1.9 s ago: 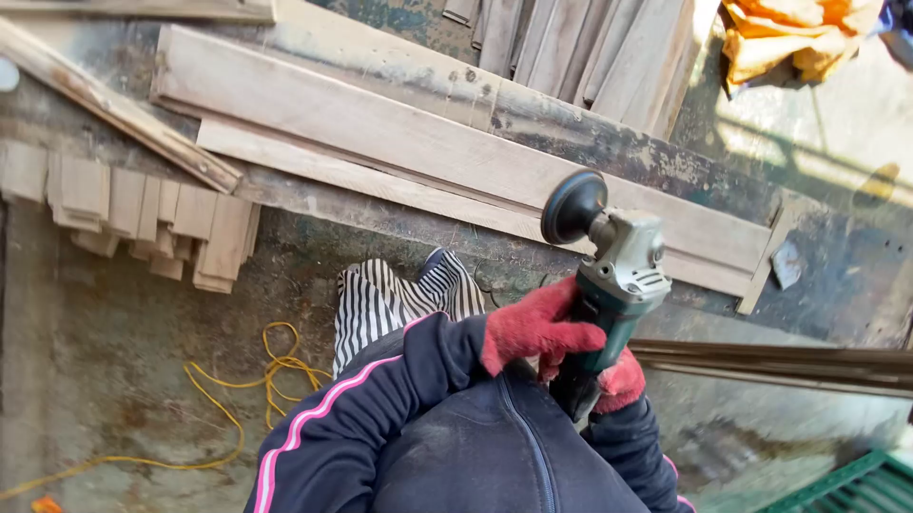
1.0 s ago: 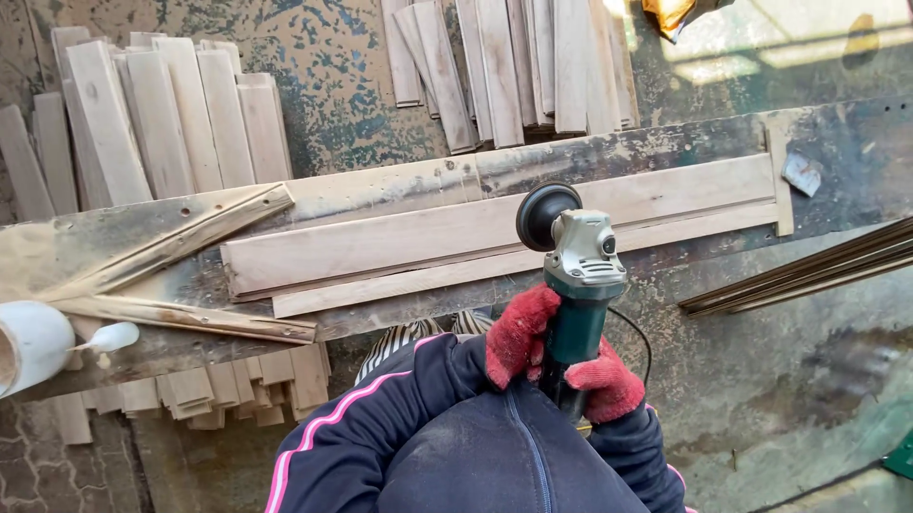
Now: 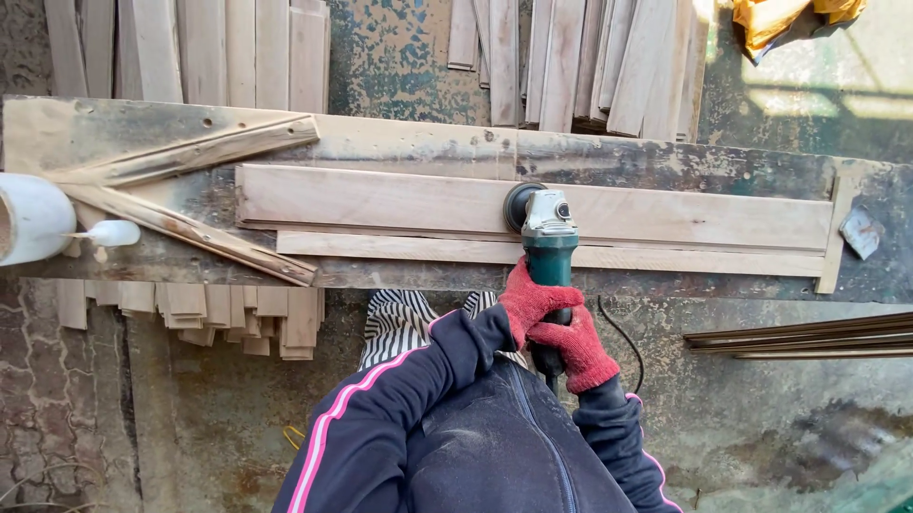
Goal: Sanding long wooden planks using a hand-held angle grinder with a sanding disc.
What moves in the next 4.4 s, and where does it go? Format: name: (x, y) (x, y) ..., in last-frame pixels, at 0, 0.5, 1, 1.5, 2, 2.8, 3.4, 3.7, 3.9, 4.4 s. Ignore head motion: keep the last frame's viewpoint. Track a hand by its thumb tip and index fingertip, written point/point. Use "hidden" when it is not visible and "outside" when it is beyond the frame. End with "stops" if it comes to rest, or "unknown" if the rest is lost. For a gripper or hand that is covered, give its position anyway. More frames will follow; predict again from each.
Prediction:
teal and silver angle grinder: (549, 254) (501, 243) (462, 234) (418, 222) (359, 211) (292, 203) (360, 205) (427, 213) (490, 223) (492, 228)
left hand: (587, 298)/(551, 265) (528, 285)/(508, 254) (493, 270)/(475, 245) (455, 250)/(440, 229) (397, 233)/(388, 217) (334, 212)/(328, 201) (398, 221)/(389, 209) (461, 239)/(447, 221) (521, 258)/(504, 234) (528, 262)/(509, 234)
right hand: (520, 332)/(538, 312) (468, 321)/(490, 300) (436, 317)/(456, 290) (394, 308)/(414, 280) (334, 293)/(358, 266) (284, 287)/(306, 252) (349, 288)/(372, 257) (410, 291)/(432, 266) (457, 298)/(479, 276) (446, 304)/(470, 281)

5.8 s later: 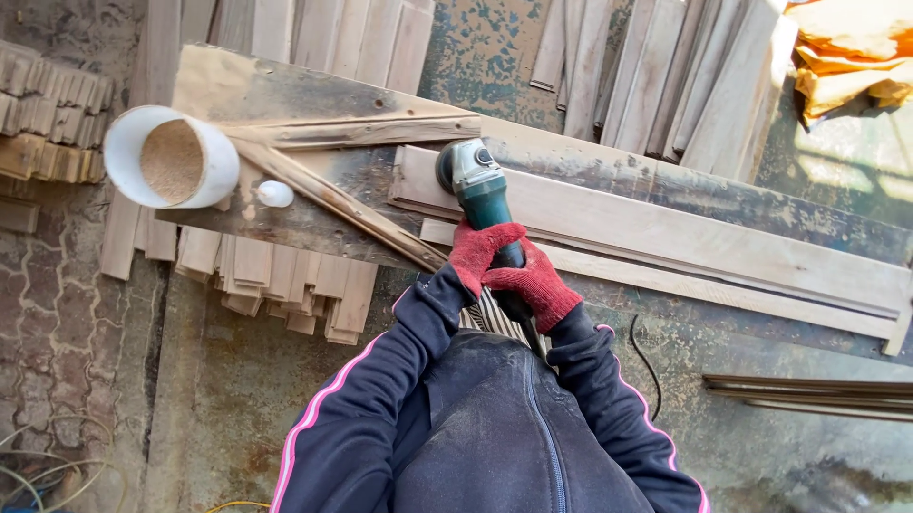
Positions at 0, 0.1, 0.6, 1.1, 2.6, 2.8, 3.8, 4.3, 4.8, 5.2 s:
teal and silver angle grinder: (486, 204) (514, 211) (666, 255) (621, 248) (529, 245) (471, 229) (627, 270) (540, 250) (547, 254) (469, 237)
left hand: (517, 225)/(496, 212) (544, 232)/(523, 218) (679, 284)/(650, 259) (648, 281)/(617, 256) (549, 270)/(531, 249) (498, 246)/(480, 233) (642, 302)/(617, 274) (565, 273)/(542, 255) (565, 281)/(552, 266) (497, 249)/(475, 237)
right hand: (479, 285)/(495, 255) (504, 289)/(519, 262) (633, 317)/(648, 299) (589, 316)/(604, 295) (500, 319)/(519, 296) (460, 309)/(478, 282) (589, 334)/(606, 314) (523, 328)/(539, 299) (516, 321)/(534, 300) (463, 318)/(478, 280)

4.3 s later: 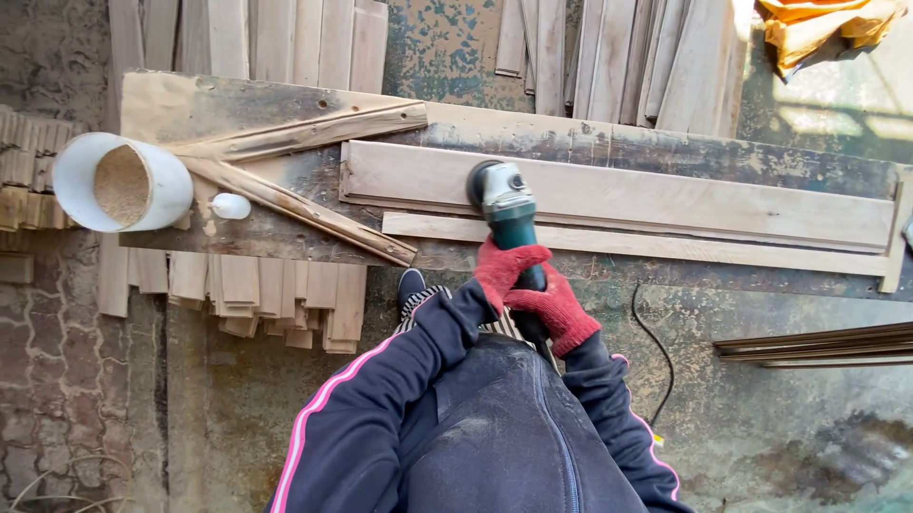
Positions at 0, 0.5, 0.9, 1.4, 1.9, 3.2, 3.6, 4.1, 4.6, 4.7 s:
teal and silver angle grinder: (512, 227) (517, 228) (439, 222) (520, 214) (651, 225) (419, 184) (460, 193) (546, 207) (418, 194) (418, 196)
left hand: (541, 247)/(519, 234) (538, 253)/(525, 240) (471, 232)/(451, 224) (543, 229)/(521, 221) (675, 251)/(644, 232) (453, 198)/(435, 191) (491, 209)/(472, 199) (572, 234)/(549, 218) (452, 203)/(437, 197) (451, 203)/(434, 198)
right hand: (501, 305)/(516, 275) (493, 299)/(511, 277) (434, 299)/(449, 261) (518, 290)/(530, 261) (628, 291)/(640, 272) (419, 256)/(433, 232) (450, 263)/(467, 240) (513, 279)/(530, 259) (419, 268)/(433, 237) (418, 268)/(432, 236)

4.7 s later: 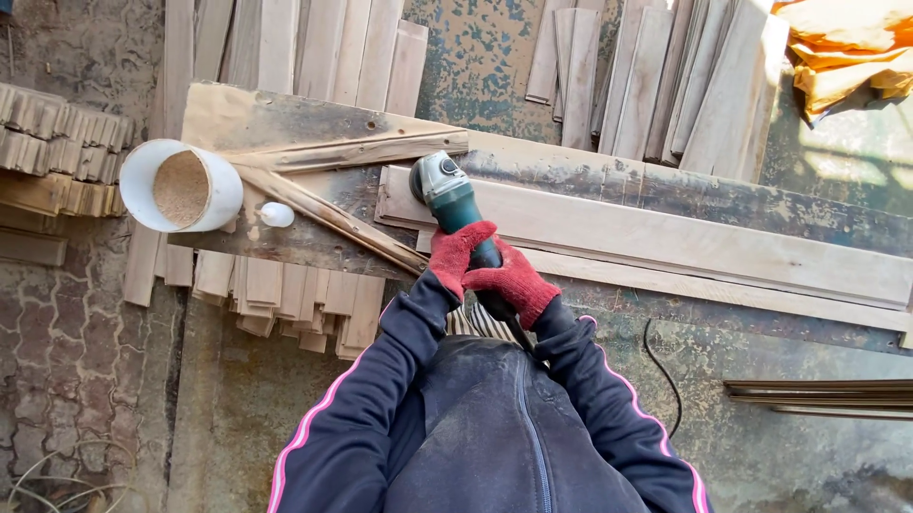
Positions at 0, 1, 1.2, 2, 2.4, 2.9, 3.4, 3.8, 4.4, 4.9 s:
teal and silver angle grinder: (458, 212) (618, 249) (569, 236) (451, 223) (460, 225) (485, 224) (623, 258) (523, 242) (459, 227) (436, 230)
left hand: (487, 221)/(469, 214) (638, 280)/(610, 259) (593, 260)/(568, 241) (487, 232)/(472, 226) (491, 234)/(475, 226) (517, 236)/(501, 226) (643, 286)/(620, 264) (549, 256)/(530, 243) (491, 233)/(476, 227) (465, 228)/(452, 223)
right hand: (457, 283)/(470, 253) (587, 317)/(602, 298) (550, 308)/(563, 285) (451, 297)/(466, 270) (459, 299)/(474, 273) (482, 298)/(495, 273) (587, 322)/(603, 306) (511, 315)/(524, 288) (461, 302)/(474, 278) (437, 299)/(450, 271)

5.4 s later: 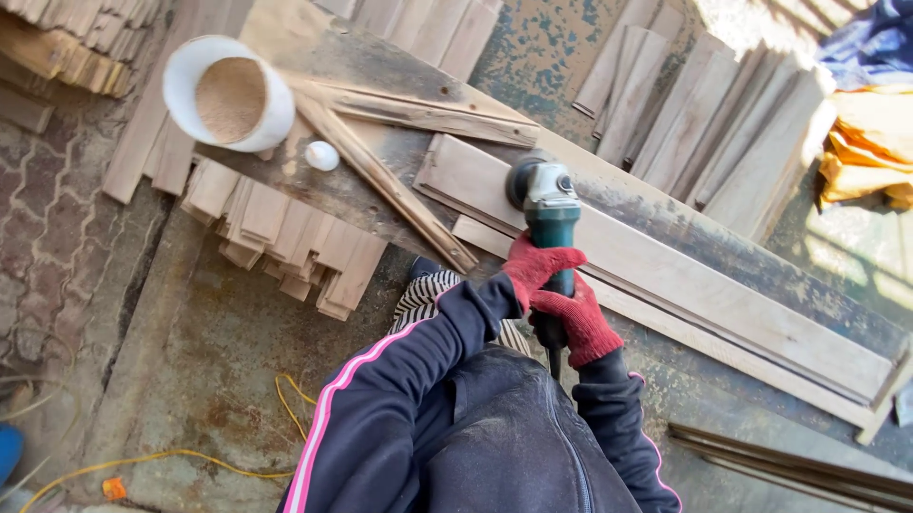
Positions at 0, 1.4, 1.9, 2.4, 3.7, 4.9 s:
teal and silver angle grinder: (551, 228) (475, 209) (480, 203) (472, 224) (553, 268) (635, 293)
left hand: (574, 250)/(555, 234) (505, 223)/(488, 210) (511, 217)/(495, 204) (505, 234)/(488, 222) (574, 296)/(558, 273) (648, 318)/(630, 299)
right hand: (529, 298)/(545, 281) (465, 289)/(480, 272) (467, 285)/(483, 269) (468, 303)/(483, 277) (520, 337)/(537, 315) (609, 350)/(619, 338)

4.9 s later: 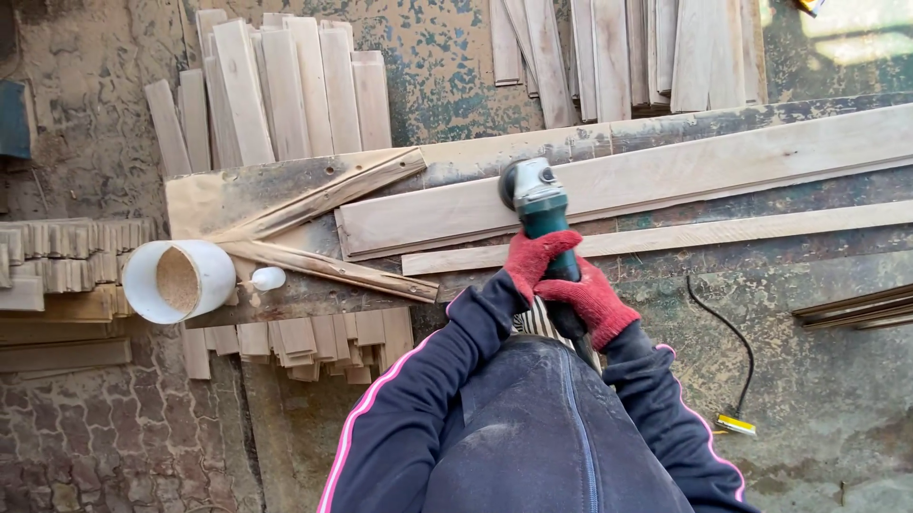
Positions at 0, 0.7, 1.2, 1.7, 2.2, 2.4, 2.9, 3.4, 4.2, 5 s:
teal and silver angle grinder: (544, 219) (436, 231) (572, 219) (494, 232) (527, 231) (580, 234) (507, 237) (585, 218) (558, 225) (499, 231)
left hand: (572, 236)/(557, 226) (470, 230)/(458, 234) (602, 240)/(583, 227) (529, 245)/(512, 238) (554, 245)/(538, 237) (604, 255)/(587, 241) (537, 244)/(520, 238) (611, 233)/(594, 223) (587, 237)/(567, 228) (531, 238)/(514, 233)
right hand: (535, 288)/(552, 270) (453, 304)/(455, 258) (553, 284)/(570, 273) (497, 306)/(508, 278) (524, 302)/(537, 278) (562, 301)/(578, 288) (508, 303)/(518, 272) (585, 285)/(597, 273) (558, 292)/(570, 278) (499, 300)/(514, 281)

